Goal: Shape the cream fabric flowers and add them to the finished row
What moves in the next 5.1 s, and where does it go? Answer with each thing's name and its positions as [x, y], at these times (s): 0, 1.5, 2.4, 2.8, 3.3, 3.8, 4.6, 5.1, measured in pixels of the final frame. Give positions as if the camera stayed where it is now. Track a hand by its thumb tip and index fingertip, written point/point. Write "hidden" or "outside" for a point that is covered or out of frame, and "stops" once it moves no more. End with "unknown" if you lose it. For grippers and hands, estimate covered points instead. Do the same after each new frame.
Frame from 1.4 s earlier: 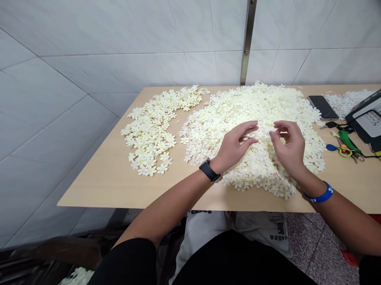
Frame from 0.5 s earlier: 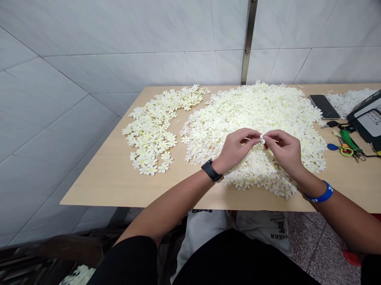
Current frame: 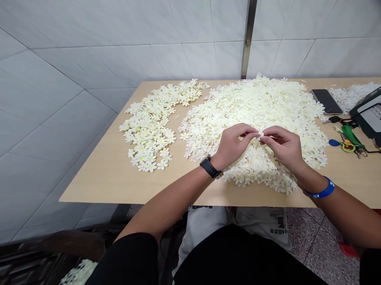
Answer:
cream fabric flower stack: [261, 135] [267, 129] [261, 134] [261, 134] [263, 132] [261, 133] [262, 132] [265, 131]
left hand: [258, 133]/[259, 136] [255, 128]/[253, 132] [261, 133]/[261, 135] [257, 130]/[256, 134] [253, 130]/[254, 131] [260, 133]/[260, 133] [258, 130]/[256, 134] [254, 127]/[254, 128]
right hand: [260, 138]/[261, 138] [267, 132]/[268, 132] [261, 136]/[262, 138] [262, 137]/[263, 138] [264, 136]/[264, 137] stops

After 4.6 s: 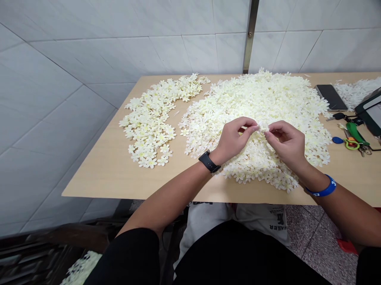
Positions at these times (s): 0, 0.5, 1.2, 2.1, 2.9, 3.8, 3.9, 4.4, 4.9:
right hand: [265, 133]/[267, 134] [266, 131]/[267, 133] [263, 132]/[265, 135] [264, 132]/[266, 133] [266, 130]/[268, 131] [268, 129]/[267, 132] [273, 125]/[271, 121] [264, 132]/[262, 134] [262, 131]/[269, 136]

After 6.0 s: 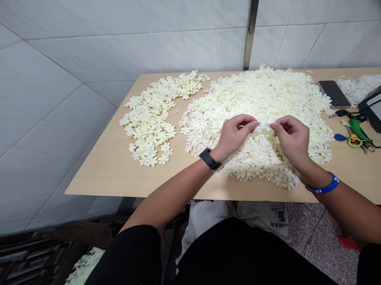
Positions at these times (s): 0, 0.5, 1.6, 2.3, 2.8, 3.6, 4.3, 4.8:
cream fabric flower stack: hidden hidden hidden hidden hidden [204, 85] [250, 123] [258, 135]
left hand: [259, 123]/[257, 126] [257, 121]/[255, 125] [266, 126]/[257, 133] [205, 90]/[208, 83] [185, 98]/[186, 98] [213, 91]/[210, 91] [248, 123]/[260, 122] [255, 140]/[257, 131]
right hand: [269, 124]/[273, 129] [271, 123]/[273, 127] [264, 130]/[265, 131] [283, 119]/[282, 112] [285, 119]/[280, 117] [287, 118]/[282, 116] [283, 121]/[276, 120] [264, 137]/[265, 144]

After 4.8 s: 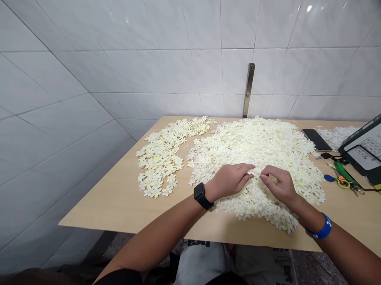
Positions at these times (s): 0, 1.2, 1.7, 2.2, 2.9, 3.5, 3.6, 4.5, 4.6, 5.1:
cream fabric flower stack: [255, 173] [261, 185] hidden hidden [262, 179] [265, 167] [264, 168] [264, 167] [264, 166] [258, 170]
single cream fabric flower: hidden hidden hidden hidden hidden [250, 168] [250, 169] [240, 166] hidden hidden
left hand: [252, 177]/[254, 168] [258, 186]/[273, 170] [258, 188]/[273, 177] [260, 187]/[275, 174] [256, 181]/[267, 175] [250, 167]/[251, 169] [252, 168]/[249, 170] [249, 164]/[244, 161] [244, 160]/[241, 163] [260, 177]/[262, 167]
right hand: [260, 174]/[261, 181] [259, 183]/[261, 196] [254, 190]/[253, 191] [258, 189]/[255, 191] [263, 179]/[254, 190] [262, 171]/[257, 165] [262, 169]/[257, 166] [260, 168]/[257, 165] [260, 168]/[260, 164] [256, 171]/[260, 167]

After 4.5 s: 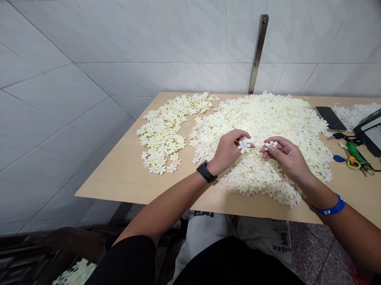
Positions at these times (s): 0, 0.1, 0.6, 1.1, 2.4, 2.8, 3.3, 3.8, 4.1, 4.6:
cream fabric flower stack: [271, 146] [272, 145] [265, 148] [262, 148] [263, 154] [261, 153] [263, 147] stops
left hand: [255, 142]/[250, 139] [250, 139]/[247, 142] [267, 156]/[270, 145] [260, 149]/[260, 150] [269, 148]/[254, 161] [267, 146]/[253, 160] [262, 141]/[251, 155] [263, 146]/[263, 146] [259, 143]/[261, 145] [258, 143]/[258, 146]
right hand: [268, 147]/[264, 143] [267, 146]/[267, 142] [263, 150]/[267, 146] [262, 149]/[265, 150] [265, 150]/[273, 164] [264, 150]/[273, 165] [268, 145]/[269, 158] [264, 144]/[264, 150] [262, 150]/[262, 148] [261, 151]/[263, 150]

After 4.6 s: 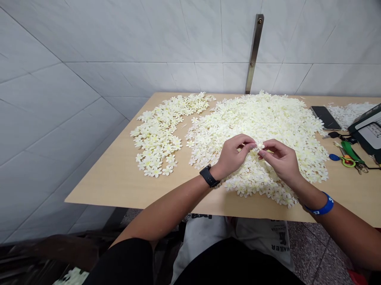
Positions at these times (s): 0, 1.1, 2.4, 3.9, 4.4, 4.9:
left hand: [255, 143]/[255, 147] [256, 144]/[256, 148] [256, 144]/[245, 146] [243, 131]/[246, 132] [244, 135]/[246, 131] [257, 146]/[256, 149]
right hand: [258, 152]/[261, 151] [259, 151]/[262, 150] [264, 148]/[266, 145] [265, 147]/[267, 145] [266, 146]/[268, 143] [260, 151]/[260, 149]

